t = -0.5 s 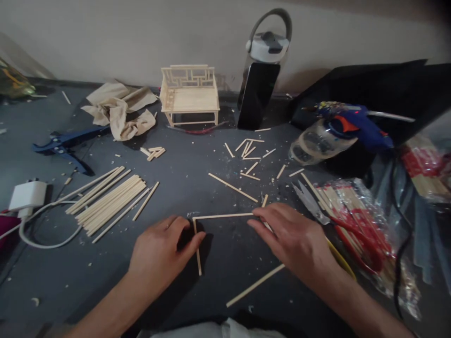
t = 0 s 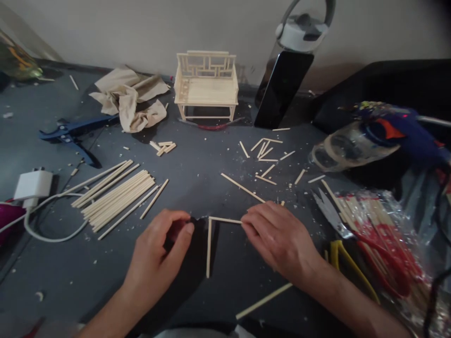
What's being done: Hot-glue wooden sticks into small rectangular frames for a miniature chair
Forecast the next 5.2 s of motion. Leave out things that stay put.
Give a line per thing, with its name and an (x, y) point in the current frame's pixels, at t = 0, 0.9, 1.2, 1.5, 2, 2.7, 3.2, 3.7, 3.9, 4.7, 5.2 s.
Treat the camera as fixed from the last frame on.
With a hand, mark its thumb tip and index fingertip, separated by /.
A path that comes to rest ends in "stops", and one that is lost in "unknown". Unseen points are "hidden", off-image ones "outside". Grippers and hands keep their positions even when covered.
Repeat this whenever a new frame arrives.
L-shaped wooden stick half-frame: (229, 221) (246, 231) (244, 230) (245, 229) (238, 232) (235, 234) (237, 233) (237, 236) (237, 234) (237, 234) (240, 222)
left hand: (191, 229)/(191, 224) (231, 225)/(231, 239) (227, 224)/(230, 235) (232, 235)/(231, 228) (226, 231)/(232, 222) (223, 234)/(231, 221) (223, 234)/(231, 222) (220, 224)/(232, 232) (219, 219)/(228, 234) (222, 223)/(224, 237) (210, 219)/(208, 227)
right hand: (247, 222)/(246, 230) (275, 237)/(261, 238) (270, 239)/(258, 237) (264, 240)/(255, 229) (261, 250)/(247, 236) (259, 261)/(243, 243) (262, 259)/(244, 238) (263, 241)/(251, 237) (264, 241)/(252, 237) (270, 244)/(249, 237) (264, 230)/(252, 224)

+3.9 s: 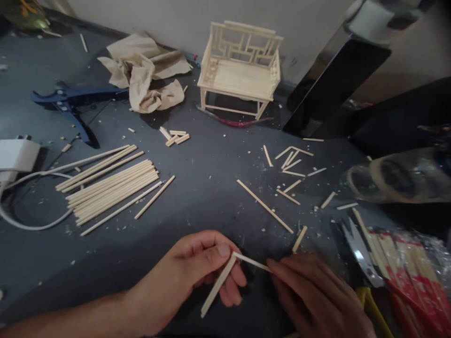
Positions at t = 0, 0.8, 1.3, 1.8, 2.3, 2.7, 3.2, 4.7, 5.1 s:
L-shaped wooden stick half-frame: (252, 262) (251, 262) (254, 244) (260, 243) (301, 265) (301, 256) (289, 255) hidden (427, 291)
L-shaped wooden stick half-frame: outside outside outside outside outside outside outside outside (285, 334)
left hand: (234, 242)/(242, 264) (237, 247)/(236, 265) (220, 237)/(216, 246) (231, 236)/(230, 226) (292, 265)/(284, 262) (295, 254)/(287, 256) (282, 253)/(281, 255) unknown
right hand: (284, 277)/(269, 269) (290, 283)/(265, 267) (284, 261)/(268, 249) (280, 253)/(271, 242) (369, 308)/(361, 311) (322, 297)/(326, 315) (311, 313)/outside (326, 295)/(313, 292) unknown

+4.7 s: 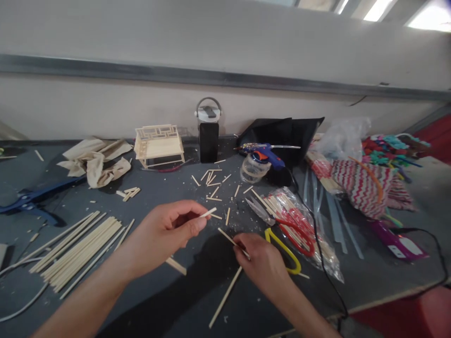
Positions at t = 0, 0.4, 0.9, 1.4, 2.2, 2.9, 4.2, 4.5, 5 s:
L-shaped wooden stick half-frame: (206, 214) (207, 207) (200, 197) (191, 192) (174, 219) (186, 206) stops
L-shaped wooden stick half-frame: (225, 297) (232, 283) stops
blue hot glue gun: (263, 152) (263, 152) (260, 153) (278, 169) (236, 213) (225, 216) (222, 214) (221, 214) (282, 156)
left hand: (208, 222)/(209, 224) (210, 213)/(211, 219) (200, 201)/(203, 207) (191, 195)/(200, 201) (184, 205)/(189, 208) (186, 206)/(192, 211) stops
right hand: (241, 244)/(236, 247) (279, 164)/(292, 145) (265, 161)/(267, 149) (275, 186)/(271, 179) (222, 223)/(222, 207) (213, 225)/(217, 201) (213, 225)/(215, 204) (212, 226)/(215, 203) (277, 167)/(293, 140)

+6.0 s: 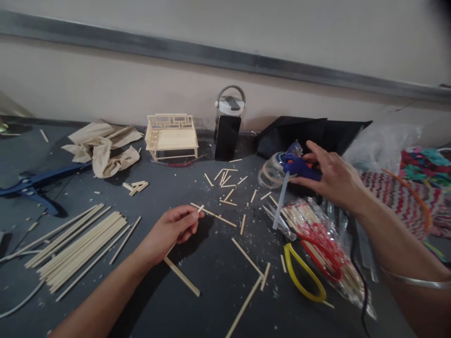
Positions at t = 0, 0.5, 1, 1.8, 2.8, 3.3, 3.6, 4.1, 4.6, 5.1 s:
L-shaped wooden stick half-frame: (199, 210) (198, 211) (199, 211) (200, 212) (201, 214) (204, 215) (204, 215) (189, 238) stops
L-shaped wooden stick half-frame: (244, 307) (244, 307) (244, 307) (244, 307) (232, 299) (221, 280) (218, 282) (227, 275) stops
blue hot glue gun: (296, 166) (303, 168) (297, 169) (267, 187) stops
left hand: (201, 213)/(204, 218) (201, 213)/(204, 218) (202, 213)/(204, 219) (202, 214)/(204, 220) (204, 216)/(206, 220) (204, 215)/(207, 217) (204, 215)/(208, 216) (208, 217)/(213, 223) stops
right hand: (292, 178)/(305, 142) (308, 161)/(297, 172) (310, 156)/(295, 173) (272, 196)/(287, 183) (243, 243)/(240, 247) (231, 229)/(228, 231) (228, 230)/(224, 231) stops

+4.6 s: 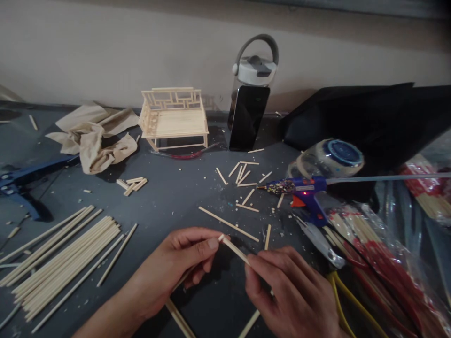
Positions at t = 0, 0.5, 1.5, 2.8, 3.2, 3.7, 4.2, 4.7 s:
L-shaped wooden stick half-frame: (192, 269) (193, 268) (189, 271) (177, 283) (177, 283) (176, 285) (214, 248) (199, 272)
L-shaped wooden stick half-frame: (249, 324) (249, 323) (248, 323) (246, 325) (246, 326) (244, 328) outside outside
left hand: (222, 239)/(227, 242) (222, 239)/(227, 243) (221, 239)/(225, 244) (222, 242)/(225, 253) (222, 242)/(224, 255) (222, 241)/(223, 254) (211, 253)/(214, 234) (167, 326)/(164, 289)
right hand: (250, 261)/(248, 260) (251, 261)/(247, 261) (251, 260)/(246, 260) (250, 261)/(245, 262) (248, 261)/(244, 262) (249, 262)/(244, 265) (253, 260)/(251, 269) (254, 275)/(259, 289)

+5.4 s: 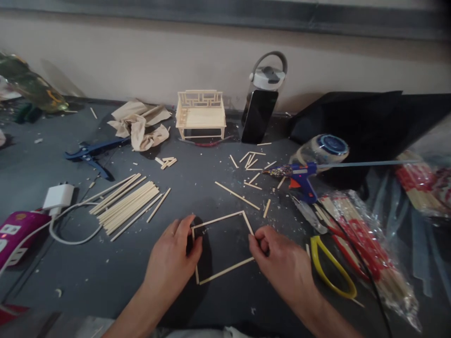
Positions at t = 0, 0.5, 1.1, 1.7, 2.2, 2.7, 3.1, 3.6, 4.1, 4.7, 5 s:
L-shaped wooden stick half-frame: (218, 219) (218, 219) (217, 219) (217, 219) (217, 217) (217, 211) (218, 212) (219, 213) (218, 215) (221, 214) (233, 210)
L-shaped wooden stick half-frame: (226, 270) (228, 268) (229, 267) (229, 268) (229, 266) (234, 257) (237, 256) (234, 259) (231, 263) (231, 266) (238, 267)
left hand: (195, 235)/(195, 218) (196, 232)/(195, 225) (197, 231)/(196, 228) (198, 233)/(193, 222) (198, 189)/(187, 209) (198, 186)/(197, 191) (197, 186)/(189, 203) (199, 186)/(196, 192) (199, 187)/(189, 204) (215, 203)/(215, 203) (229, 206)/(233, 207)
right hand: (254, 235)/(258, 245) (251, 228)/(256, 229) (243, 216)/(239, 211) (243, 217)/(242, 208) (252, 211)/(255, 220) (249, 217)/(246, 217) (250, 217)/(245, 217) (251, 218)/(248, 219) (248, 219)/(257, 230) (250, 221)/(254, 233) (248, 222)/(250, 232)

